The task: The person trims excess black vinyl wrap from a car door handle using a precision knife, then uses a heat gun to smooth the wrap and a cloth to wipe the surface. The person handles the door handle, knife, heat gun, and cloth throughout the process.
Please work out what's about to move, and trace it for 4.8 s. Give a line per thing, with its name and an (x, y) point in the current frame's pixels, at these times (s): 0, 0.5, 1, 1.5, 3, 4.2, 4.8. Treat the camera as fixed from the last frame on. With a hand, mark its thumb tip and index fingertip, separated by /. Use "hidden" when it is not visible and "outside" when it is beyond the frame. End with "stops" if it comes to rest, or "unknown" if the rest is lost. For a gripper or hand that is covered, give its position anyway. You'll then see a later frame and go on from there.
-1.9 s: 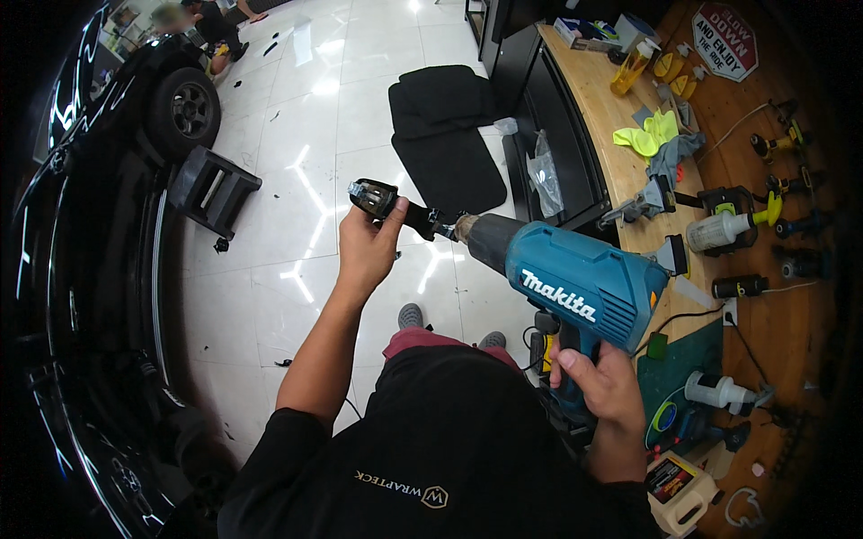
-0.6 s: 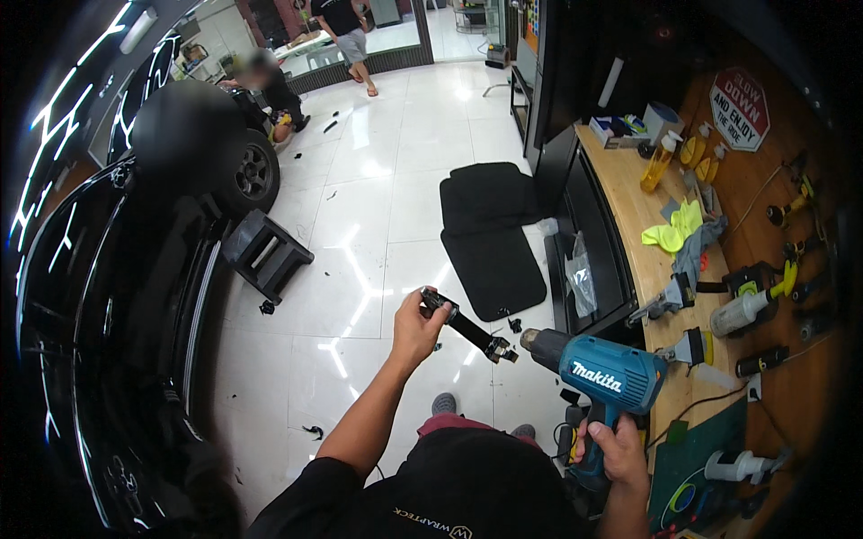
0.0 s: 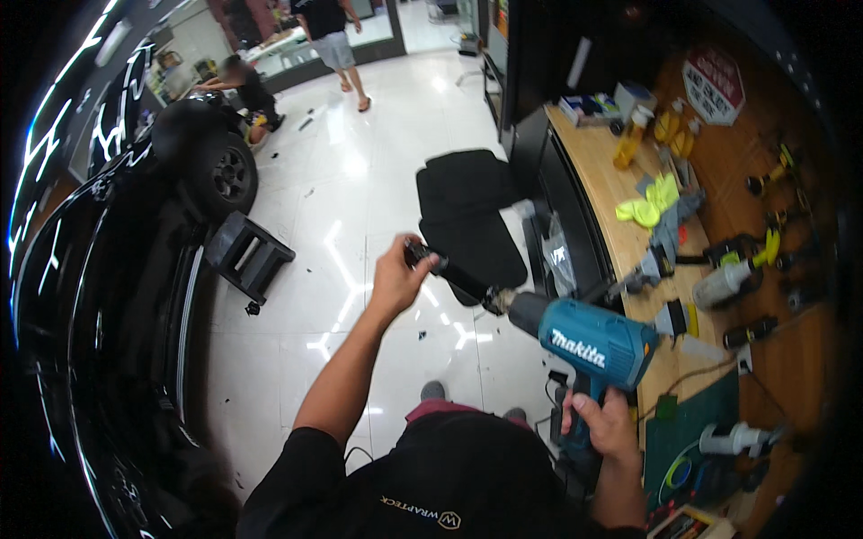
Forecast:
black car door handle: (456, 275) (475, 277) (473, 292) (472, 292) (545, 354) (480, 261) (433, 252)
blue Makita heat gun: (587, 340) (599, 343) (599, 343) (692, 373) hidden hidden hidden
gray microfiber cloth: (674, 222) (674, 222) (674, 222) (674, 222) (674, 222) (508, 318) (493, 312)
left hand: (435, 260)/(418, 243) (449, 257)/(438, 243) (444, 265)/(436, 247) (433, 262)/(432, 241) (550, 303)/(550, 293) (472, 215)/(481, 220) (425, 210)/(436, 216)
right hand: (577, 396)/(574, 395) (577, 401)/(576, 391) (579, 405)/(580, 392) (678, 432)/(675, 411) (672, 256)/(668, 257) (490, 285)/(480, 285) (475, 296)/(467, 296)

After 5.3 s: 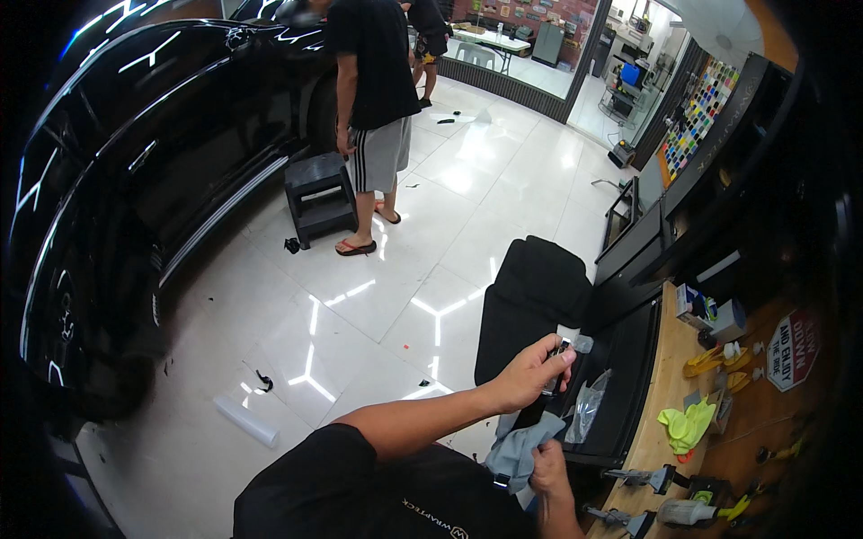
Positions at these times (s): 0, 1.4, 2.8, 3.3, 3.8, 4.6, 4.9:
black car door handle: (547, 387) (570, 397) (552, 348) (575, 396) (581, 401) (551, 348) (545, 353)
gray microfiber cloth: (520, 449) (520, 446) (595, 419) (523, 446) (515, 442) (539, 419) (535, 425)
left hand: (571, 354)/(574, 360) (586, 395)/(585, 391) (565, 342)/(571, 345) (573, 408)/(575, 408) (574, 417)/(574, 409) (565, 330)/(568, 339) (551, 332)/(556, 341)
right hand: (522, 445)/(515, 439) (528, 435)/(539, 414) (608, 430)/(610, 400) (532, 433)/(537, 404) (516, 420)/(518, 401) (550, 411)/(556, 391) (527, 423)/(543, 401)

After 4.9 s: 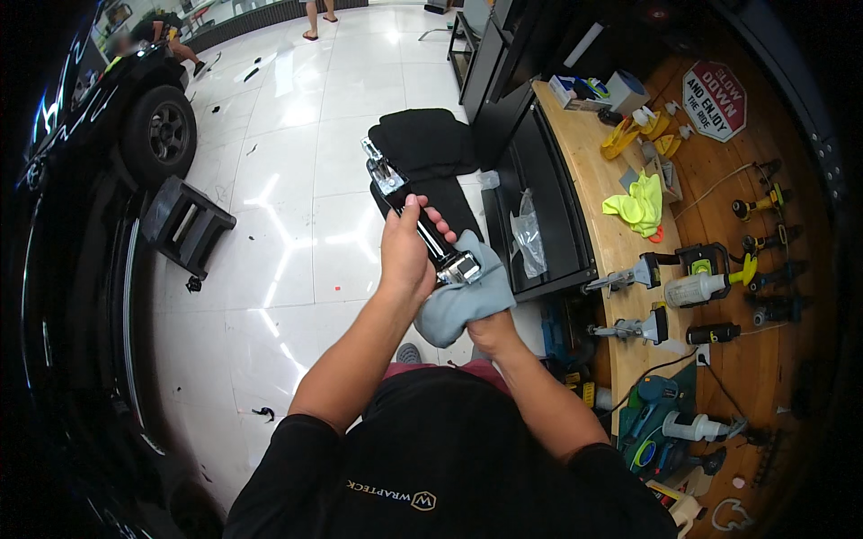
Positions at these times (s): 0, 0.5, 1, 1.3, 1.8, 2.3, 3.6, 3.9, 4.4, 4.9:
black car door handle: (419, 220) (384, 225) (394, 236) (418, 220) (461, 237) (456, 258) (519, 272) (551, 282) (403, 337) (374, 329)
gray microfiber cloth: (465, 296) (482, 283) (439, 274) (519, 273) (506, 275) (508, 275) (652, 244) (627, 245) stops
left hand: (410, 195)/(423, 200) (373, 190)/(389, 194) (406, 215)/(434, 222) (381, 202)/(411, 213) (461, 258)/(449, 261) (446, 285)/(449, 268) (517, 273)/(516, 243) (554, 284)/(548, 253) (362, 323)/(381, 312) (315, 339)/(323, 313)
right hand: (451, 301)/(455, 267) (482, 285)/(477, 240) (426, 296)/(427, 254) (543, 255)/(532, 232) (517, 273)/(519, 249) (474, 292)/(473, 272) (671, 246)/(675, 239) (573, 301)/(563, 258) (421, 340)/(412, 325) (391, 337)/(376, 311)

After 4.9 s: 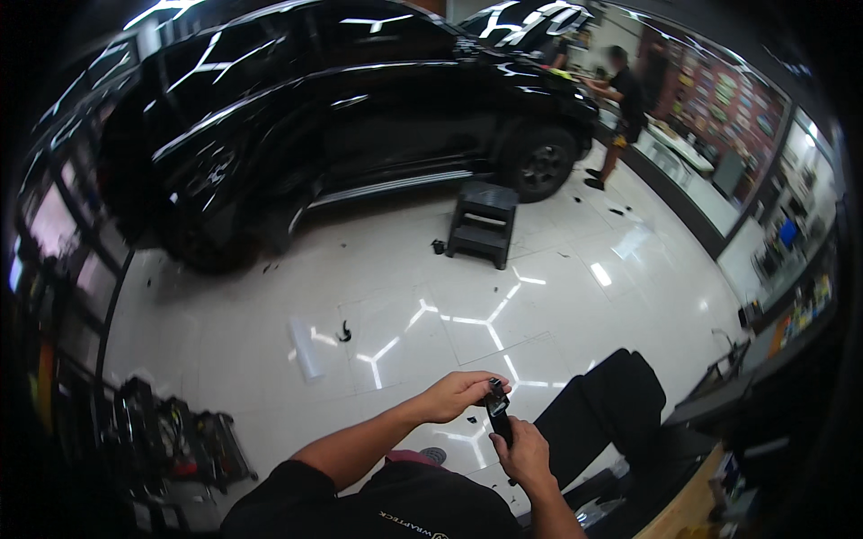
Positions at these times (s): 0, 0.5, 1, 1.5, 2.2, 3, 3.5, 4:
black car door handle: (500, 422) (535, 431) (505, 424) (485, 427) (517, 497) outside (510, 504) (514, 469)
left hand: (487, 382)/(505, 382) (550, 396)/(553, 390) (518, 389)/(517, 385) (504, 398)/(501, 394) (535, 494)/(550, 468) outside/(522, 536) (527, 492)/(539, 472) (527, 425)/(535, 424)
right hand: (493, 437)/(508, 419) (518, 462)/(516, 460) (495, 464)/(491, 462) (472, 466)/(468, 467) (487, 516)/(498, 502) outside (487, 518)/(496, 508) (514, 484)/(511, 466)

